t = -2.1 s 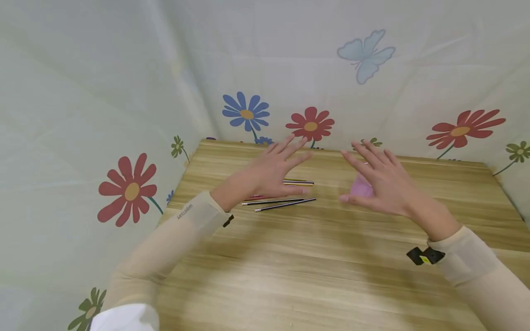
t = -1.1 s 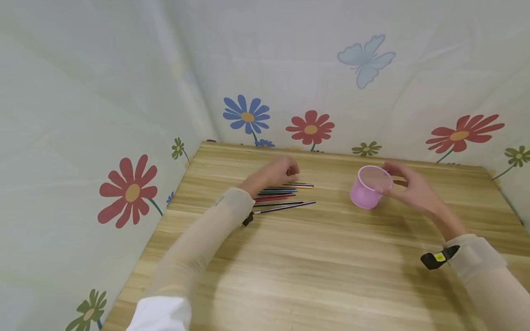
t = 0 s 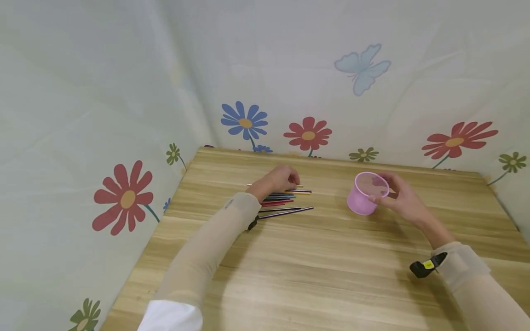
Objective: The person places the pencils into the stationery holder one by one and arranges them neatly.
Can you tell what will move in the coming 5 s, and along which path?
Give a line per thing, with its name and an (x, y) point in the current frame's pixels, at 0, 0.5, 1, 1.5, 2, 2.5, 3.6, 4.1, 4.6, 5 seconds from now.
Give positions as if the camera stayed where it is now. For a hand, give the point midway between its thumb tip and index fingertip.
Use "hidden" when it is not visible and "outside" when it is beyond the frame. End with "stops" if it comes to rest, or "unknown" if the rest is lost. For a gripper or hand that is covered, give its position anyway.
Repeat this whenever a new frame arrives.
mustard yellow pencil: hidden hidden hidden (283, 177) (292, 168) (321, 165) (359, 158) (361, 168) (359, 179) (357, 180)
left hand: (292, 185) (291, 185) (292, 184) (294, 171) (303, 159) (320, 150) (348, 133) (353, 148) (354, 160) (351, 161)

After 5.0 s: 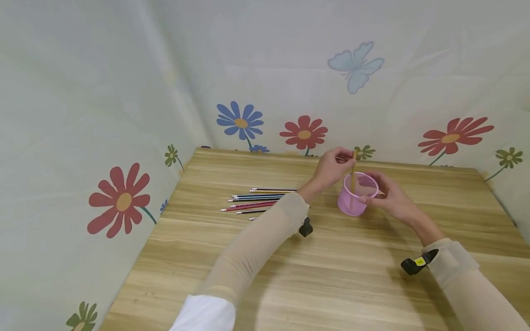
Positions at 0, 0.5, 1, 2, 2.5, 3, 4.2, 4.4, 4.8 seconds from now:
black striped pencil: (280, 189) (280, 189) (280, 189) (280, 189) (292, 195) (293, 192) (291, 178) (299, 177) (321, 166)
left hand: (347, 159) (325, 159) (298, 173) (294, 187) (294, 187) (294, 188) (300, 171) (308, 167) (324, 149)

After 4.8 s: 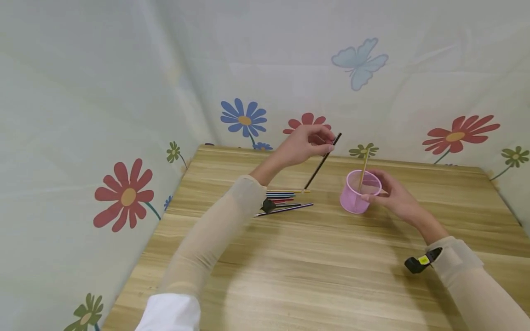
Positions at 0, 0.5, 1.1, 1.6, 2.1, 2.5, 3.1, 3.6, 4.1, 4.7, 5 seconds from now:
black striped pencil: (323, 161) (350, 148) (356, 162) (354, 173) (354, 175) (356, 175) stops
left hand: (326, 146) (346, 131) (348, 144) (347, 156) (348, 158) (350, 161) (338, 162) (313, 170) (299, 182) (298, 189) (297, 190)

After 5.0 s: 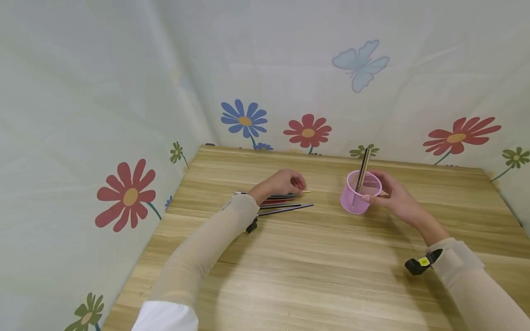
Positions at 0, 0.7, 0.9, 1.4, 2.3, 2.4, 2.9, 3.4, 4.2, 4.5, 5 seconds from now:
orange-yellow pencil: (290, 192) (290, 192) (290, 192) (290, 192) (289, 193) (290, 193) (289, 192) (286, 185) (313, 167) (326, 164) (341, 151)
left hand: (298, 191) (297, 192) (297, 191) (297, 191) (297, 191) (298, 191) (298, 191) (299, 184) (318, 152) (329, 148) (340, 133)

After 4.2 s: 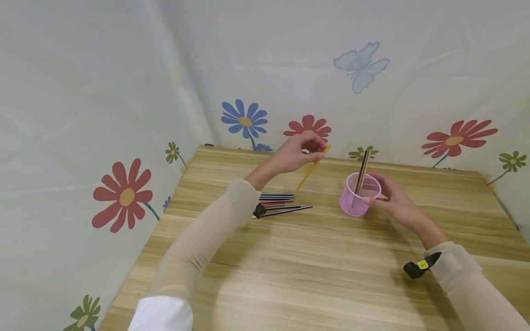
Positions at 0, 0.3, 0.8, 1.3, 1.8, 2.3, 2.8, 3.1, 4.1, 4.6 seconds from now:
orange-yellow pencil: (314, 167) (327, 165) (342, 152) (352, 144) (356, 158) (354, 170) (357, 175) stops
left hand: (318, 153) (330, 149) (341, 134) (342, 123) (348, 136) (350, 148) (355, 158) (353, 160) (312, 166) (286, 185)

